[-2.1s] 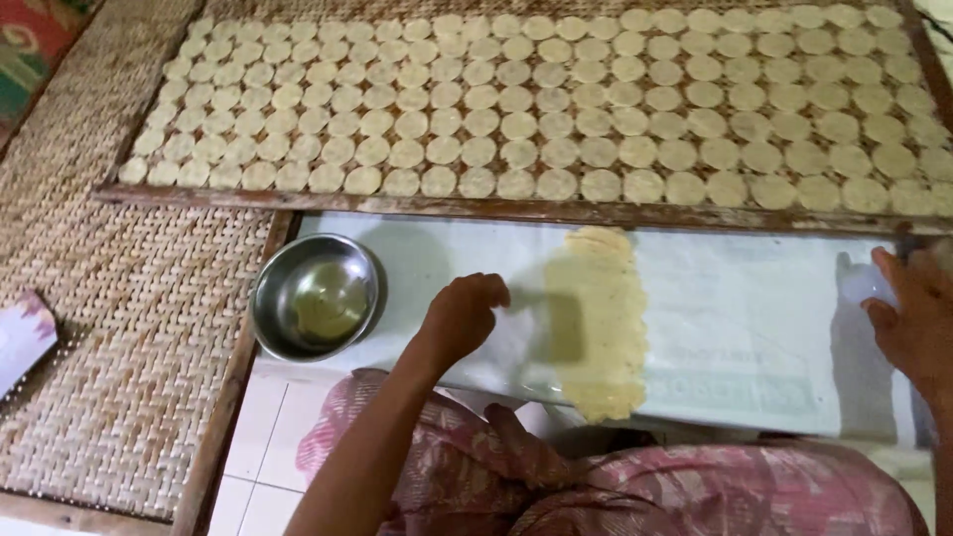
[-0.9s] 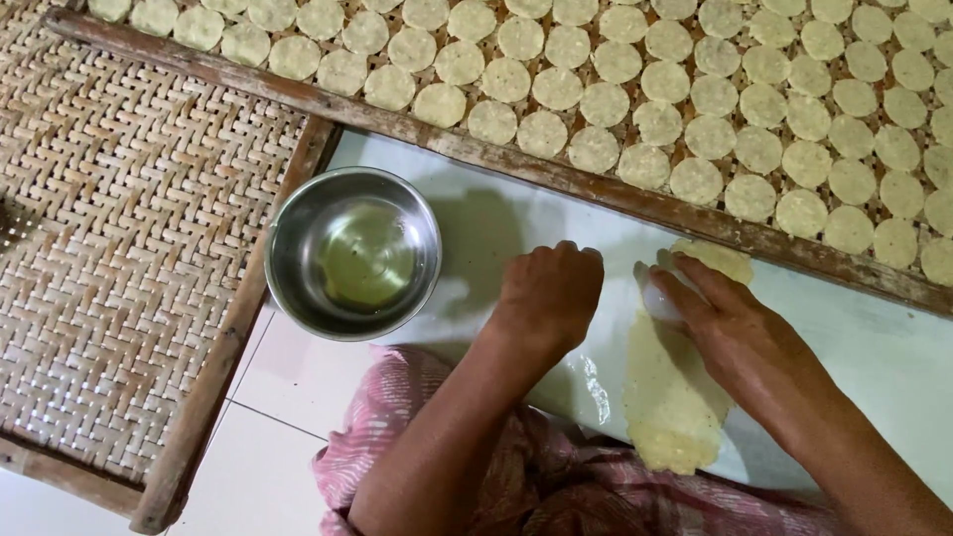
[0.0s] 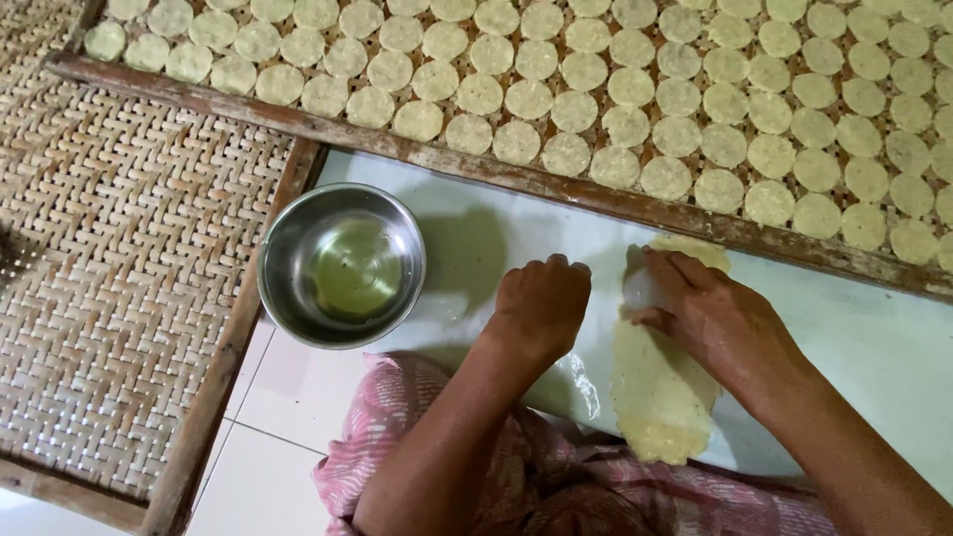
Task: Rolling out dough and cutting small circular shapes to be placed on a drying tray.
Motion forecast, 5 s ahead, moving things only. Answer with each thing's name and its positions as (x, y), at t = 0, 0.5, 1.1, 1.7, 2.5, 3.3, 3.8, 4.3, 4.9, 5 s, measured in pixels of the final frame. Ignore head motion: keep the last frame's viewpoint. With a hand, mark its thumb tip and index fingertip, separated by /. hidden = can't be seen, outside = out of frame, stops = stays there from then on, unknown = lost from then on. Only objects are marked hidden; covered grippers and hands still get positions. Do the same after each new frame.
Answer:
small translucent plastic cup cutter: (642, 292) (646, 291) (647, 287) (761, 301) (695, 308) (697, 303) (703, 304) (702, 306) (713, 306) (718, 304)
right hand: (636, 322)/(651, 256) (696, 319)/(628, 283) (641, 312)/(648, 263) (764, 330)/(757, 264) (731, 342)/(701, 292) (698, 328)/(709, 271) (754, 347)/(680, 306) (715, 344)/(690, 287) (707, 322)/(710, 273) (713, 330)/(717, 275)

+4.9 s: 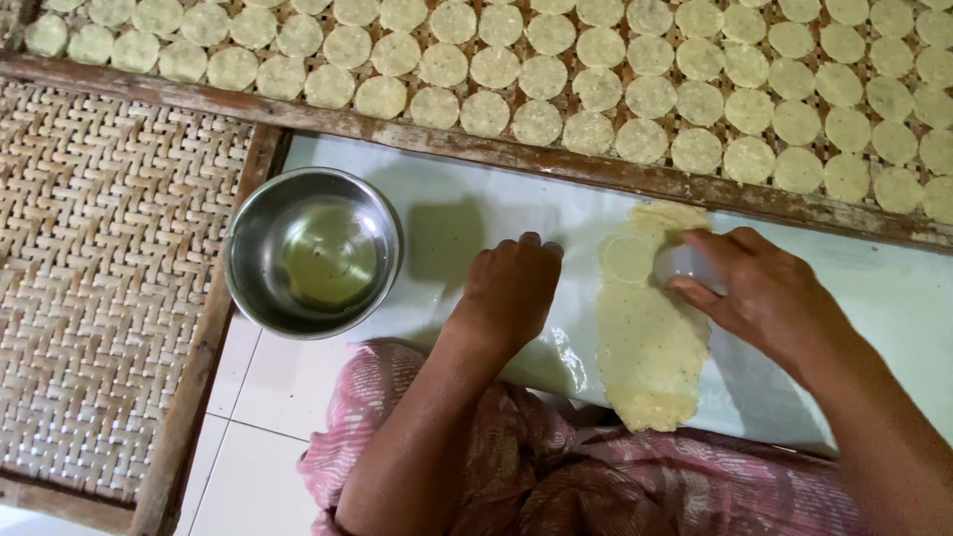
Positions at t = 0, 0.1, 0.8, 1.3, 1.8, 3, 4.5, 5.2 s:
small translucent plastic cup cutter: (685, 270) (689, 267) (616, 309) (614, 307) (619, 309) (748, 302) (674, 316) (678, 317)
right hand: (679, 286)/(681, 236) (684, 293)/(688, 237) (635, 344)/(609, 289) (657, 335)/(603, 291) (637, 345)/(598, 294) (756, 344)/(754, 260) (674, 341)/(686, 281) (669, 341)/(696, 285)

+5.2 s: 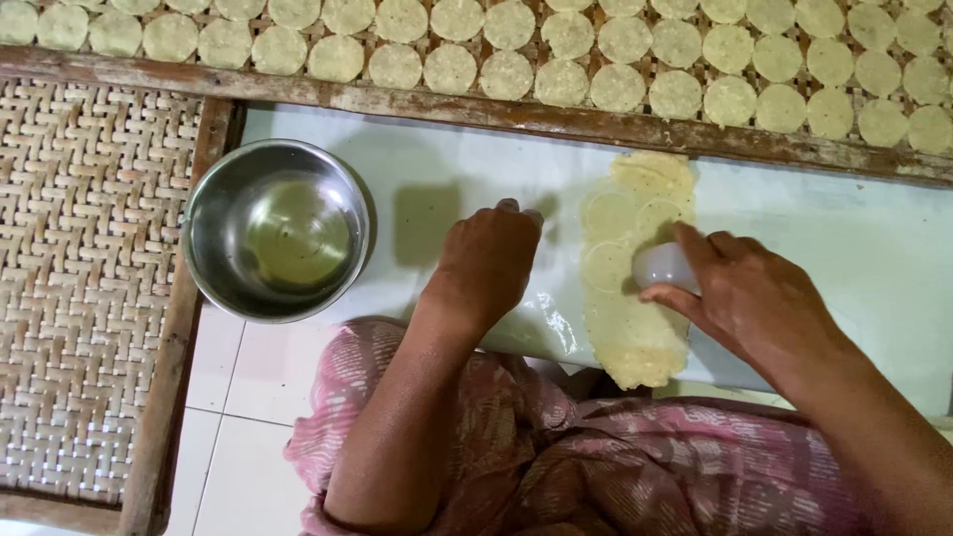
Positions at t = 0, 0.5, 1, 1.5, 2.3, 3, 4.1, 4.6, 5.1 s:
small translucent plastic cup cutter: (664, 270) (662, 272) (599, 317) (595, 316) (610, 315) (663, 283) (655, 316) (660, 321) (671, 324)
right hand: (655, 295)/(682, 234) (672, 315)/(655, 250) (624, 351)/(595, 300) (667, 344)/(599, 291) (703, 321)/(635, 327) (677, 317)/(663, 246) (681, 345)/(654, 276) (682, 353)/(661, 275) (669, 355)/(673, 274)

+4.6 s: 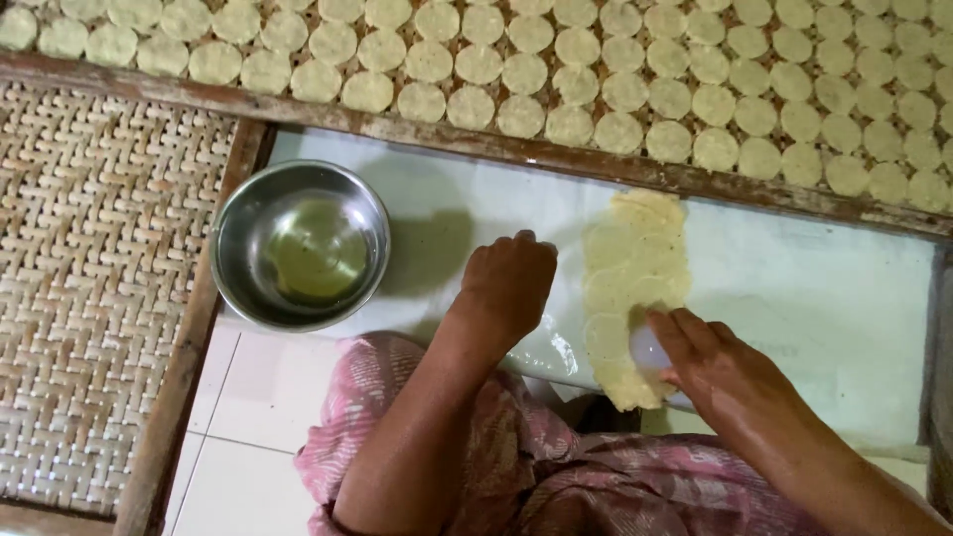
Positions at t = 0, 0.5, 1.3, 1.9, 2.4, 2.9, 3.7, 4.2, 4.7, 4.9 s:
small translucent plastic cup cutter: (651, 347) (664, 350) (802, 305) (823, 297) stops
scrap of yellow dough: hidden hidden hidden (654, 210) (654, 210) (646, 209) (659, 191) (614, 216) (521, 212) (535, 211)
left hand: (521, 280)/(529, 280) (523, 279)/(532, 278) (525, 279)/(531, 276) (522, 278)/(531, 271) (522, 281)/(534, 276) (527, 278)/(539, 273) (529, 268)/(546, 247) (600, 230)/(621, 193) (507, 226)/(531, 206) (518, 220)/(543, 216)
right hand: (672, 383)/(650, 310) (660, 384)/(660, 309) (790, 321)/(807, 262) (699, 242)/(702, 206) (688, 235)/(682, 207) (670, 231)/(682, 222) (703, 209)/(695, 180) (671, 230)/(645, 188) (817, 218)/(818, 162) (823, 225)/(829, 169)

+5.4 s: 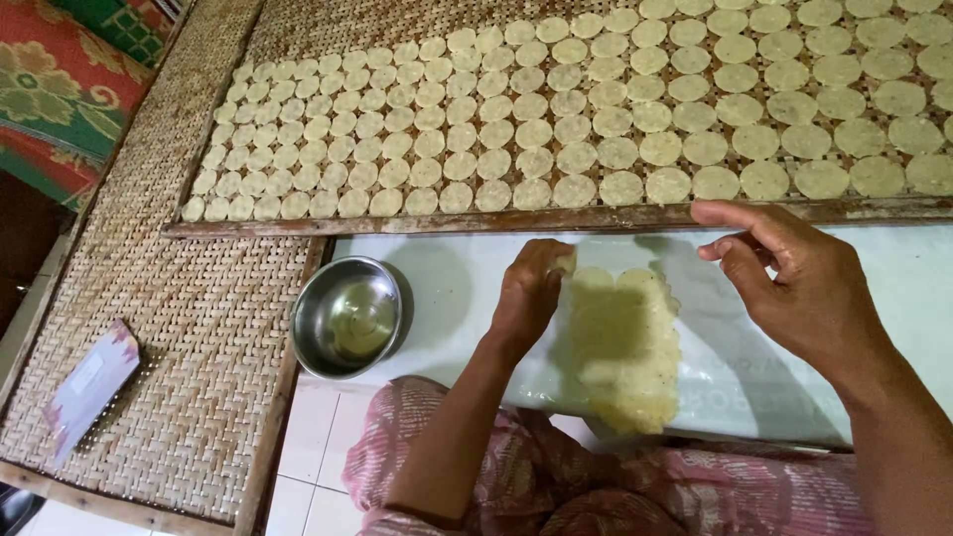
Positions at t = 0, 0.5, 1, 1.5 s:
scrap of yellow dough: (564, 262) (566, 264) (549, 292) (560, 308)
left hand: (557, 273)/(567, 248) (554, 277)/(558, 270) (539, 318)/(543, 308) (551, 317)/(561, 290)

